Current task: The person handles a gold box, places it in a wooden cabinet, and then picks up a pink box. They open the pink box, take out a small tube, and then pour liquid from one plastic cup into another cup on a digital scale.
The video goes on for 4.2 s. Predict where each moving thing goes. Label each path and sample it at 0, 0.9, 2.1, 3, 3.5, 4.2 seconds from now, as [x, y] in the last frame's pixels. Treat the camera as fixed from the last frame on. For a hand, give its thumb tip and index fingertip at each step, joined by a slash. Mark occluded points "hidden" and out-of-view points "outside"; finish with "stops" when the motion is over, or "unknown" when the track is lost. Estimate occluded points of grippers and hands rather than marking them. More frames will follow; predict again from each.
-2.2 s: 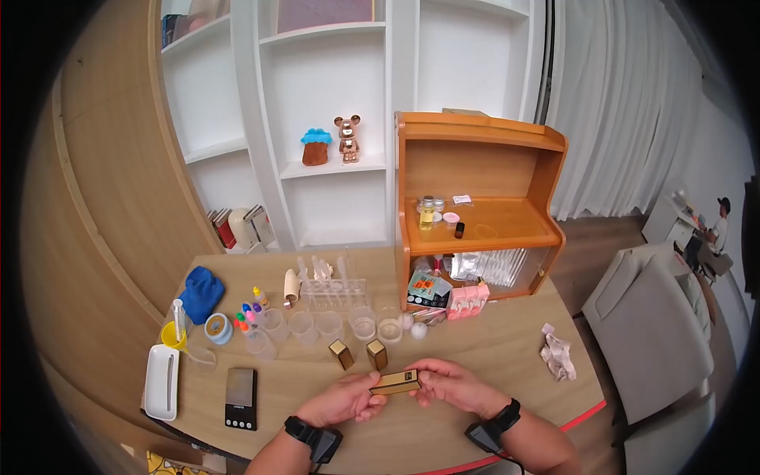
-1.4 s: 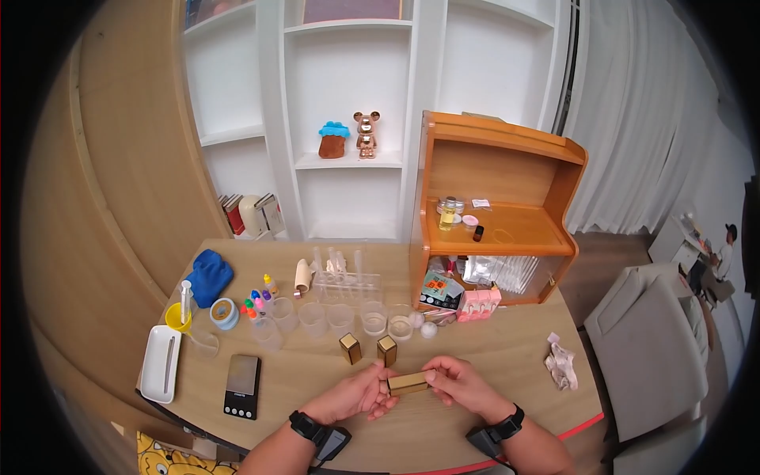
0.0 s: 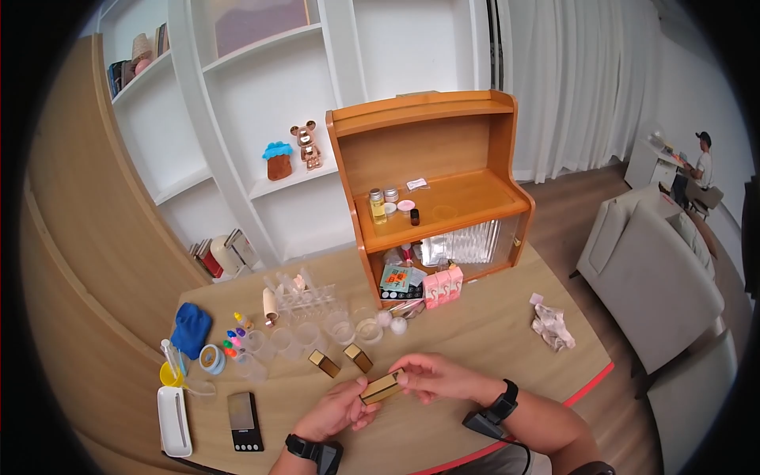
gold rectangular box: [382, 387] [385, 386] [506, 262] stops
gold rectangular box: [359, 357] [359, 357] [359, 357] [358, 357] [387, 374] [389, 374]
left hand: [360, 377]/[379, 393] [383, 397]/[388, 402] [387, 397]/[395, 394] [388, 399]/[395, 404] [358, 374]/[378, 385] [358, 374]/[382, 374]
right hand: [396, 380]/[388, 378] [390, 384]/[380, 353] [497, 272]/[518, 248] [353, 365]/[360, 343] [401, 366]/[410, 360] [406, 357]/[408, 370]

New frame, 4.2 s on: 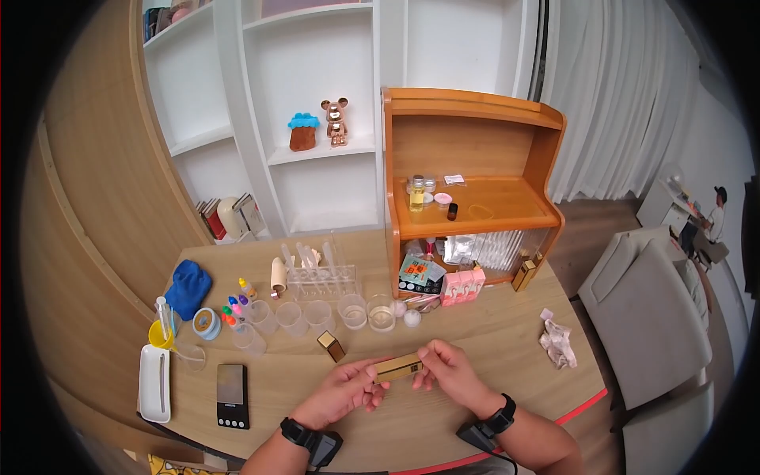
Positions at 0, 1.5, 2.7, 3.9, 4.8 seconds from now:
left hand: [369, 363]/[392, 366] [385, 379]/[392, 362] [387, 379]/[396, 358] [377, 367]/[395, 373] [387, 377]/[398, 369]
right hand: [419, 353]/[417, 365] [423, 348]/[422, 365] [426, 345]/[409, 356] [429, 345]/[402, 358] [421, 348]/[414, 344]

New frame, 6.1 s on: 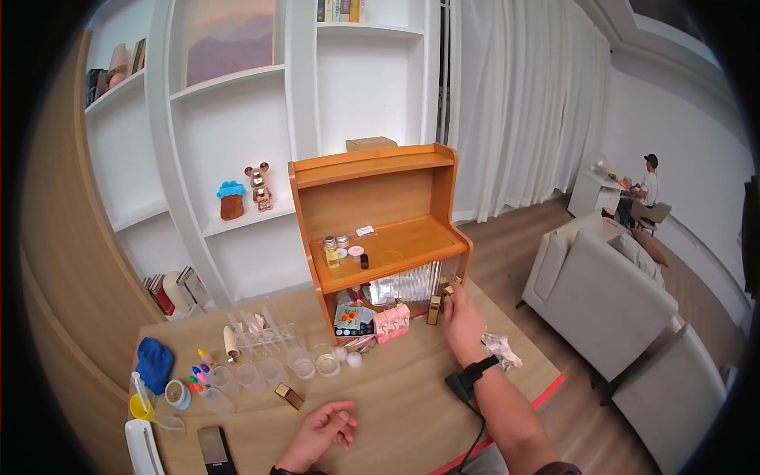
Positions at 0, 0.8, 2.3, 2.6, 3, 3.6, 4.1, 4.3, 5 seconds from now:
gold rectangular box: [433, 310] [433, 310] [329, 412] [334, 407] [333, 407] [338, 405] [339, 405] [336, 404] [350, 404]
left hand: [344, 415]/[353, 407] [341, 414]/[351, 407] [346, 412]/[351, 404] [333, 404]/[347, 408] [314, 397]/[344, 404] [321, 399]/[347, 407] [319, 398]/[347, 408] [318, 398]/[339, 413] [326, 405]/[345, 414]
right hand: [448, 299]/[454, 284] [449, 303]/[464, 293] [348, 393]/[358, 397] [363, 390]/[361, 407] [362, 390]/[358, 409] [365, 387]/[362, 414] [361, 392]/[354, 401] [360, 395]/[349, 397] [358, 401]/[348, 393]

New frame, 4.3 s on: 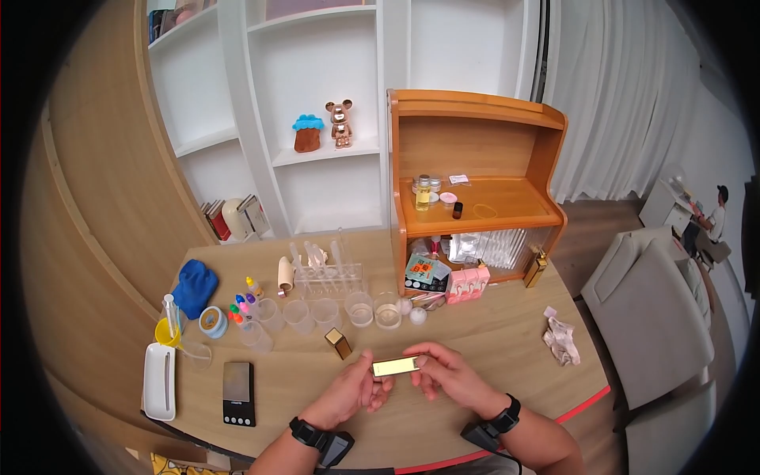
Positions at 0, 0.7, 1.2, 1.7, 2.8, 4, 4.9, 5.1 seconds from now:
gold rectangular box: [395, 366] [407, 368] [409, 364] [491, 304] [525, 271] stops
gold rectangular box: [338, 343] [338, 343] [338, 343] [338, 343] [338, 343] [339, 344] [390, 372] [386, 366]
left hand: [372, 353]/[389, 373] [377, 361]/[394, 375] [390, 372]/[399, 373] [383, 365]/[395, 367] [386, 369]/[396, 370] [349, 368]/[325, 372] [406, 380]/[388, 363] [365, 357]/[377, 376]
right hand: [418, 357]/[404, 358] [414, 364]/[405, 353] [416, 353]/[410, 347] [481, 310]/[496, 305] [517, 282]/[537, 276] [520, 283]/[526, 295] [407, 368]/[403, 357] [406, 366]/[400, 357]

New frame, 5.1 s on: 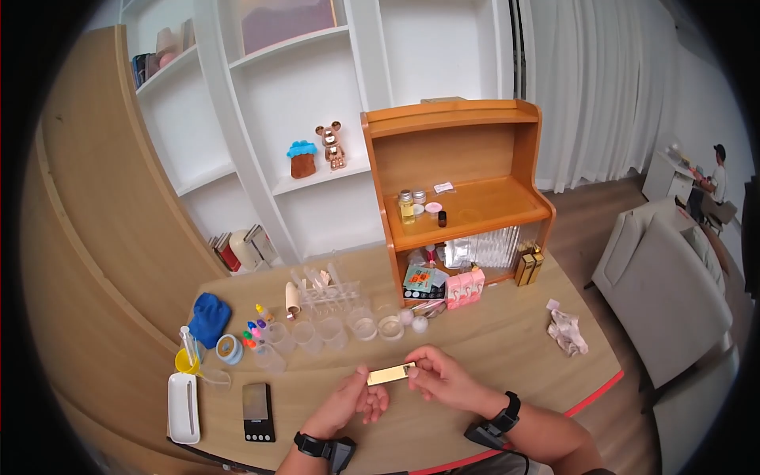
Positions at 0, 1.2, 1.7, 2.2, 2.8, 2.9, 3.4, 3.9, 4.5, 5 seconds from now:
gold rectangular box: [391, 374] [413, 396] [400, 386] [394, 390] [394, 391] [392, 391] [396, 390] stops
left hand: [369, 368]/[384, 384] [407, 412]/[425, 403] [398, 398]/[418, 388] [383, 384]/[408, 380] [379, 380]/[406, 378] [382, 382]/[407, 379] [383, 384]/[411, 378] [379, 388]/[410, 374] [383, 381]/[410, 376] [405, 400]/[416, 390]
right hand: [409, 372]/[403, 364] [417, 361]/[403, 367] [399, 414]/[395, 347] [396, 416]/[389, 356] [396, 416]/[392, 361] [394, 417]/[391, 359] [396, 419]/[393, 360] [394, 419]/[394, 357] [396, 414]/[395, 358] [401, 406]/[393, 361]

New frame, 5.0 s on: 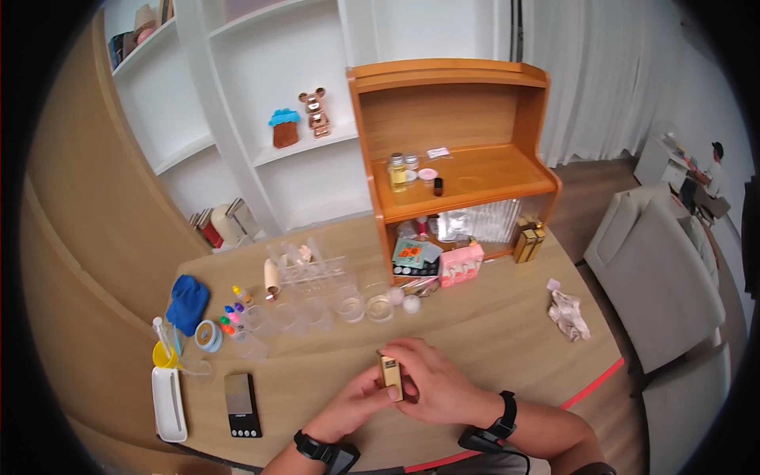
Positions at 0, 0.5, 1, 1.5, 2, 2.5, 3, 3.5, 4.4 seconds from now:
gold rectangular box: [391, 375] [414, 353] [502, 257] [512, 244] stops
small pink box: [475, 261] [475, 261] [475, 261] [475, 261] [475, 261] [475, 261] [475, 261] [476, 261] [408, 353]
left hand: [398, 393]/[410, 380] [400, 385]/[397, 359] [400, 387]/[405, 372] [406, 389]/[412, 375] [407, 392]/[413, 377] [407, 395]/[414, 376] [406, 394]/[413, 377] [404, 392]/[412, 375] [375, 363]/[403, 368]
right hand: [394, 398]/[384, 350] [420, 353]/[419, 330] [497, 270]/[508, 252] [507, 253]/[522, 233] [510, 258]/[554, 233] [507, 257]/[543, 235] [516, 254]/[553, 231] [474, 279]/[477, 251] [423, 340]/[425, 334]

